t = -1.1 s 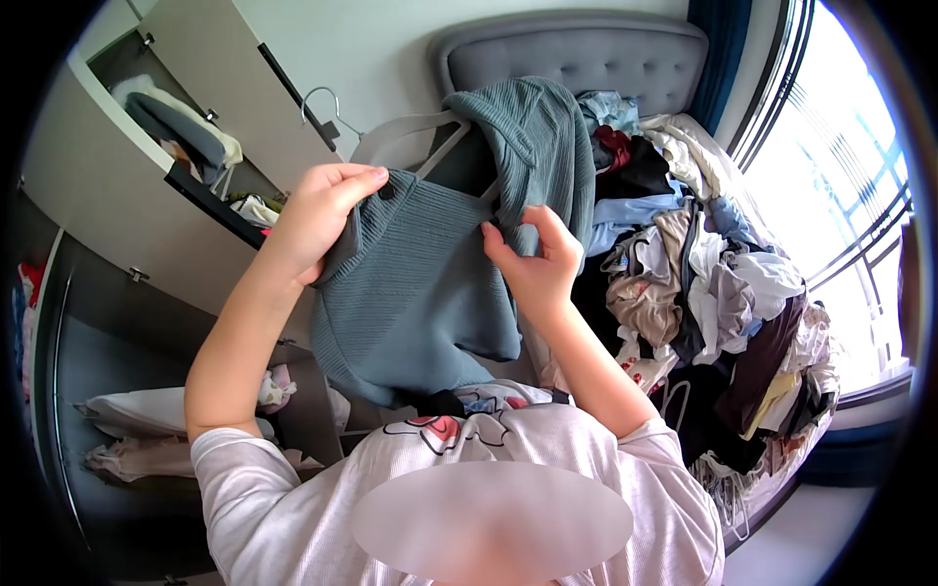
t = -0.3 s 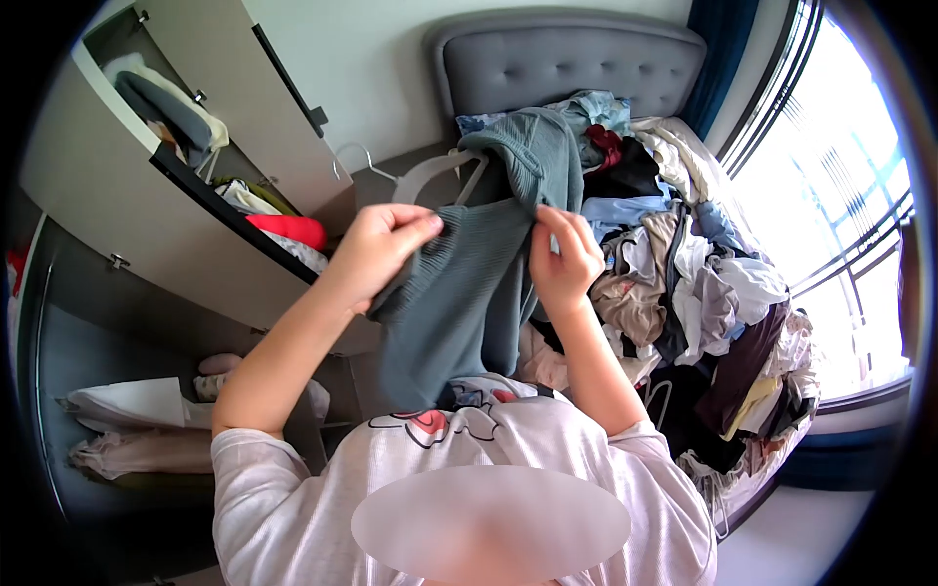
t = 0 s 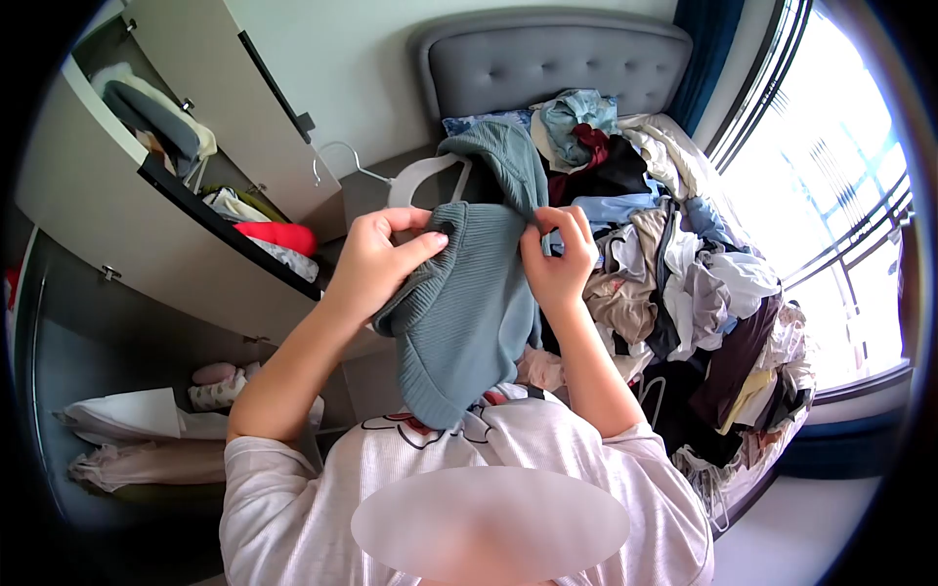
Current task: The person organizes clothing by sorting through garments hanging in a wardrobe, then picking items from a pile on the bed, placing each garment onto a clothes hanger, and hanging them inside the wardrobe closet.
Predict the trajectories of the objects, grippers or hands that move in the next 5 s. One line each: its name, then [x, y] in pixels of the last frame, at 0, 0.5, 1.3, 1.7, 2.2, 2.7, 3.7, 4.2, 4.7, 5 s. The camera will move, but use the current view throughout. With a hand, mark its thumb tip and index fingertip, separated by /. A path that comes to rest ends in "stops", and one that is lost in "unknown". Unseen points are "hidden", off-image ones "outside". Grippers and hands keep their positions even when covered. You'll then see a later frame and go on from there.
teal ribbed button-up shirt: [472, 278] [451, 287] [451, 310] [460, 316] [457, 312] [455, 319] [446, 329] [444, 336] [368, 305] [303, 275]
light grey hanger with metal hook: [410, 177] [387, 177] [409, 215] [420, 225] [425, 233] [432, 242] [423, 262] [421, 263] [346, 178] [245, 141]
left hand: [442, 241]/[447, 230] [404, 255]/[405, 238] [426, 294]/[422, 277] [439, 289]/[435, 282] [443, 294]/[438, 277] [454, 283]/[455, 285] [437, 287]/[444, 290] [440, 293]/[448, 294] [338, 215]/[340, 198] [240, 158]/[230, 148]
right hand: [534, 227]/[537, 214] [509, 255]/[513, 244] [542, 212]/[535, 210] [485, 269]/[495, 258] [460, 301]/[465, 280] [463, 299]/[463, 275] [457, 307]/[459, 292] [459, 299]/[466, 289] [408, 246]/[376, 214] [325, 201]/[306, 191]

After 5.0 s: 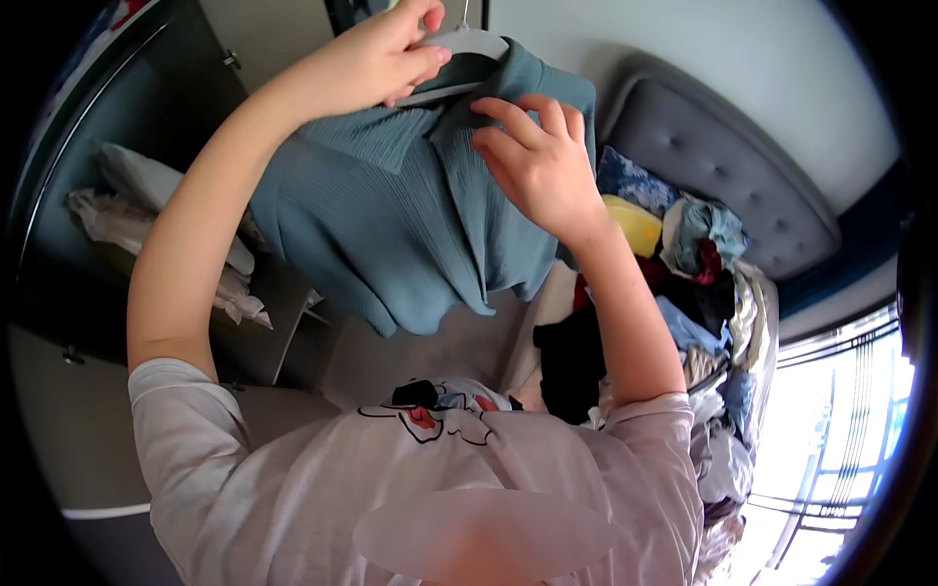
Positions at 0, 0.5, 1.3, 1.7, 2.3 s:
teal ribbed button-up shirt: [425, 205] [303, 187] [190, 149] [173, 135] [207, 96]
light grey hanger with metal hook: [463, 44] [285, 17] [189, 12] [197, 15] outside
left hand: [447, 55]/[443, 38] [281, 20]/[274, 42] [119, 131]/[121, 115] [108, 118]/[108, 119] [137, 77]/[132, 60]
right hand: [492, 155]/[484, 134] [348, 146]/[355, 138] [264, 5]/[300, 0] [265, 20]/[300, 4] outside

